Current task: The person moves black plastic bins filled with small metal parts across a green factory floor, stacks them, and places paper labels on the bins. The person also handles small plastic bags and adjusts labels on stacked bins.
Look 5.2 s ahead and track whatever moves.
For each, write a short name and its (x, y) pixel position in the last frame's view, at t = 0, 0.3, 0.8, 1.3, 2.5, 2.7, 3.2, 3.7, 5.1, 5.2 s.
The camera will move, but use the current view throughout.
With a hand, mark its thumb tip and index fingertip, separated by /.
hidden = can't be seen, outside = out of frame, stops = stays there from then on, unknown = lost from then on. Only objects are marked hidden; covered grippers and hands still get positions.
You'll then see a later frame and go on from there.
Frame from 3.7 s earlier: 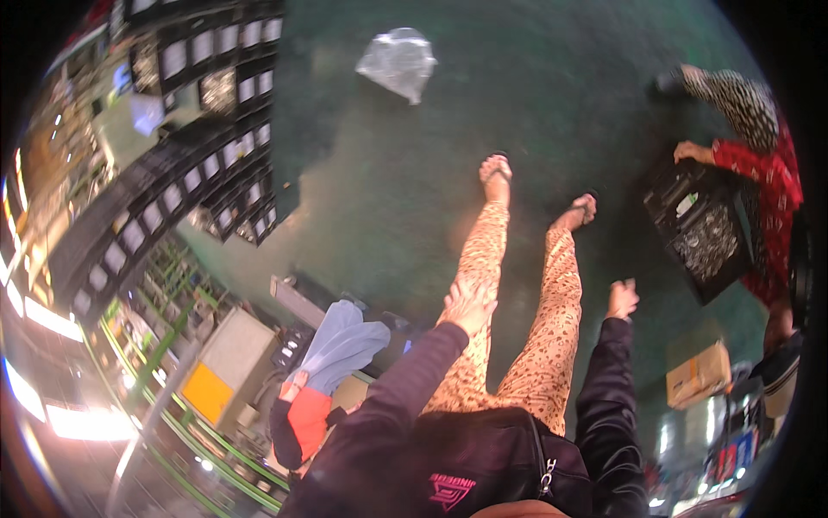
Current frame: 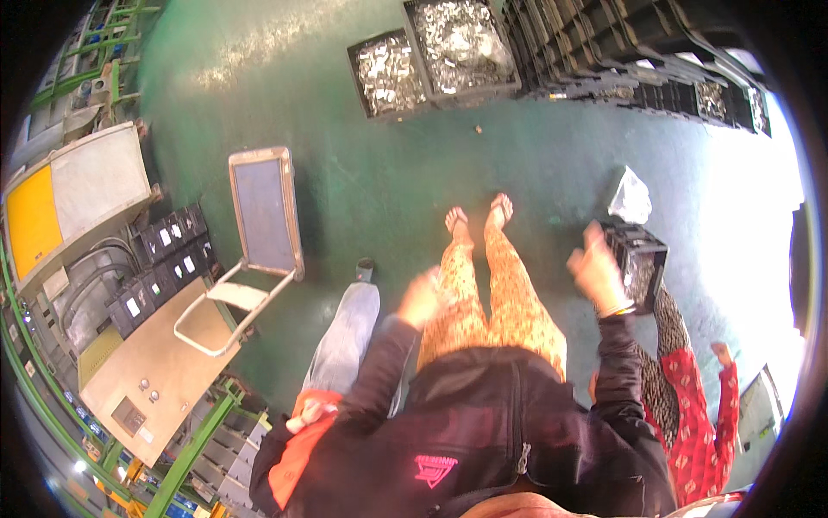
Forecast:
left hand: (436, 289)/(433, 275) (464, 335)/(461, 332) (436, 216)/(435, 211) (395, 123)/(388, 119) (393, 107)/(390, 109) stops
right hand: (585, 269)/(596, 244) (521, 322)/(524, 318) (467, 190)/(463, 174) (420, 116)/(405, 108) (425, 106)/(410, 95) stops

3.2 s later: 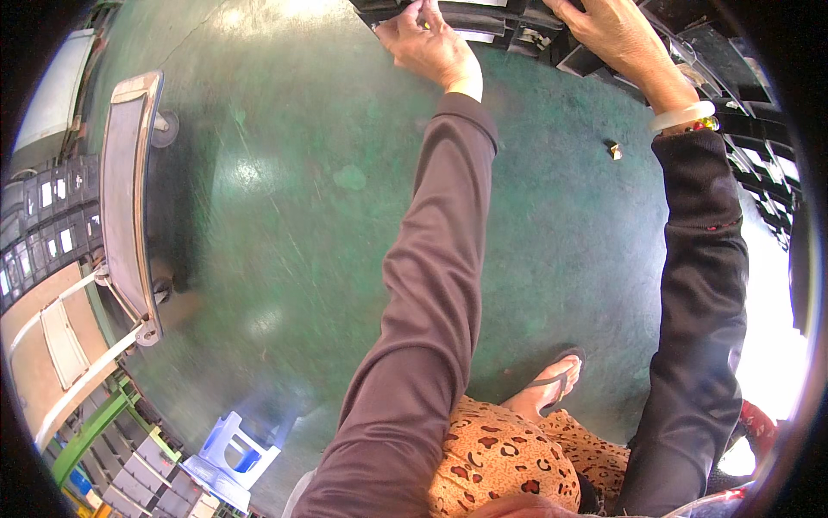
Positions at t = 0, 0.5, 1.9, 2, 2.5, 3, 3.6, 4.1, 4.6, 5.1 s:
left hand: outside/(425, 1) outside/(421, 5) (444, 2)/(420, 7) (445, 2)/(420, 6) (456, 2)/outside outside outside outside outside outside
right hand: outside (562, 0)/outside (567, 2)/outside (566, 0)/outside (568, 1)/outside (606, 47)/outside (549, 134)/(525, 105) (559, 148)/(536, 127) (564, 167)/(539, 144) (548, 182)/(525, 161)

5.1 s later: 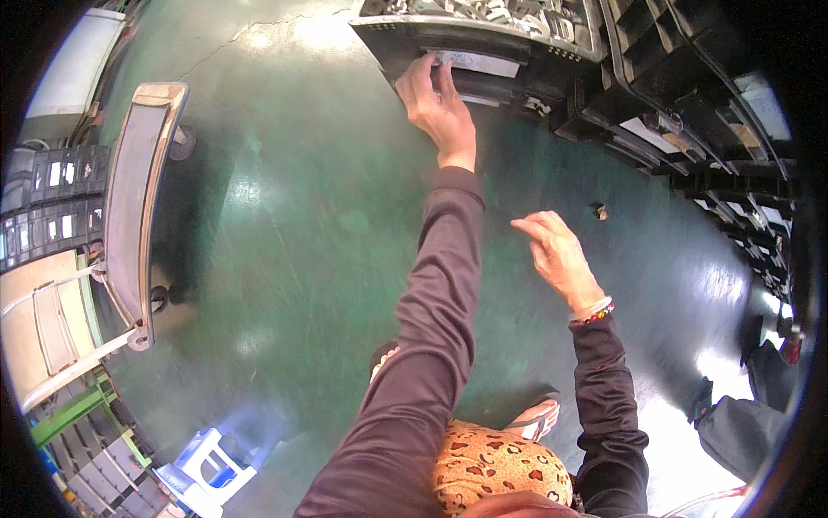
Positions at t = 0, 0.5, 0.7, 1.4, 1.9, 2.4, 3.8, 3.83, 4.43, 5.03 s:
left hand: (449, 62)/(436, 56) (458, 68)/(439, 58) (470, 149)/(463, 133) (421, 266)/(426, 256) (404, 268)/(408, 259) (400, 270)/(405, 262) (384, 274)/(391, 267) (384, 274)/(392, 267) (387, 271)/(395, 264) (389, 277)/(399, 270)
right hand: (538, 242)/(519, 222) (513, 185)/(522, 144) (490, 118)/(517, 79) (497, 96)/(526, 89) (510, 82)/(519, 84) (516, 82)/(519, 85) (517, 82)/(525, 82) (515, 79)/(526, 80) (521, 73)/(527, 72) (514, 68)/(523, 67)

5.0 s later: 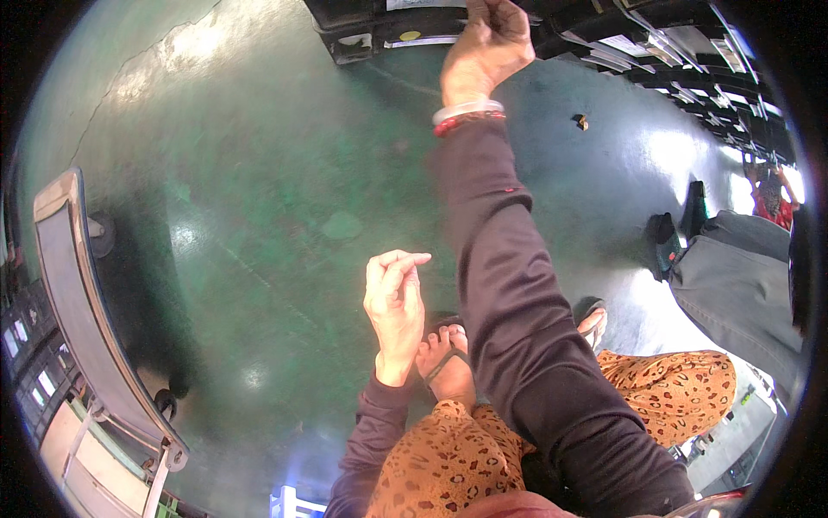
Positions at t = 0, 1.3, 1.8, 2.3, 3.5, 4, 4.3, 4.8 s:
white paper label: (428, 3) hidden hidden hidden hidden (461, 2) stops
left hand: (412, 268)/(422, 257) (405, 217)/(412, 197) (396, 14)/outside (399, 61)/(391, 50) (399, 49)/(391, 48) (405, 39)/(396, 46) (400, 39)/(393, 39) (403, 44)/(391, 38)
right hand: outside outside (481, 11)/outside (507, 63)/(506, 48) (523, 101)/(520, 74) (553, 117)/(553, 84) (565, 120)/(564, 88) (575, 105)/(572, 71)

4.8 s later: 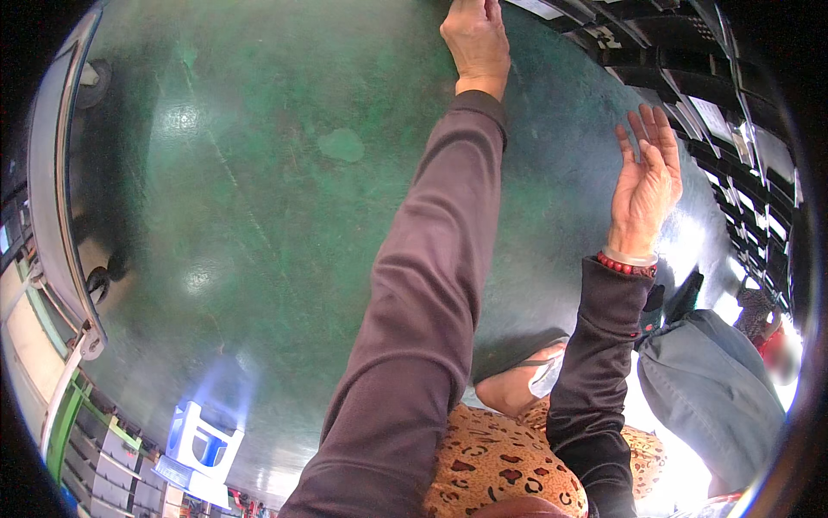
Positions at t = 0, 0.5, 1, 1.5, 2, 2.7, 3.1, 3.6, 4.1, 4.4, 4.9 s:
white paper label: (533, 6) hidden hidden hidden hidden outside outside (499, 3) (514, 11) (519, 14) (508, 8)
left hand: outside outside outside outside outside outside outside (296, 126)/(295, 109) (279, 135)/(289, 123) stops
right hand: (642, 140)/(653, 109) (628, 150)/(639, 120) (648, 166)/(657, 139) (637, 161)/(647, 137) (624, 176)/(631, 153) (605, 176)/(603, 157) (571, 119)/(584, 78) (538, 29)/(551, 34) (542, 35)/(545, 38) (534, 26)/(537, 33) (542, 21)/(558, 33)

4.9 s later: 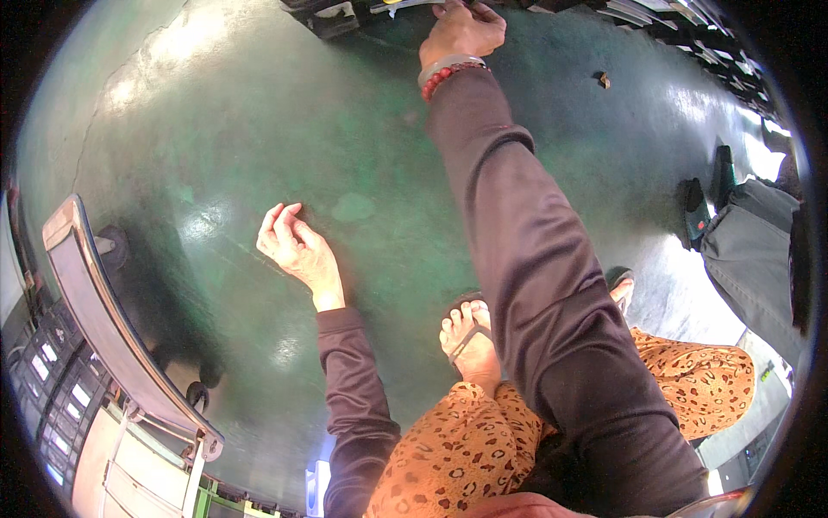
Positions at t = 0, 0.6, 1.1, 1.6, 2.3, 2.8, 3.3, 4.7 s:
white paper label: (414, 4) (392, 12) hidden hidden hidden hidden hidden hidden
right hand: outside outside outside outside outside (455, 0)/outside outside outside

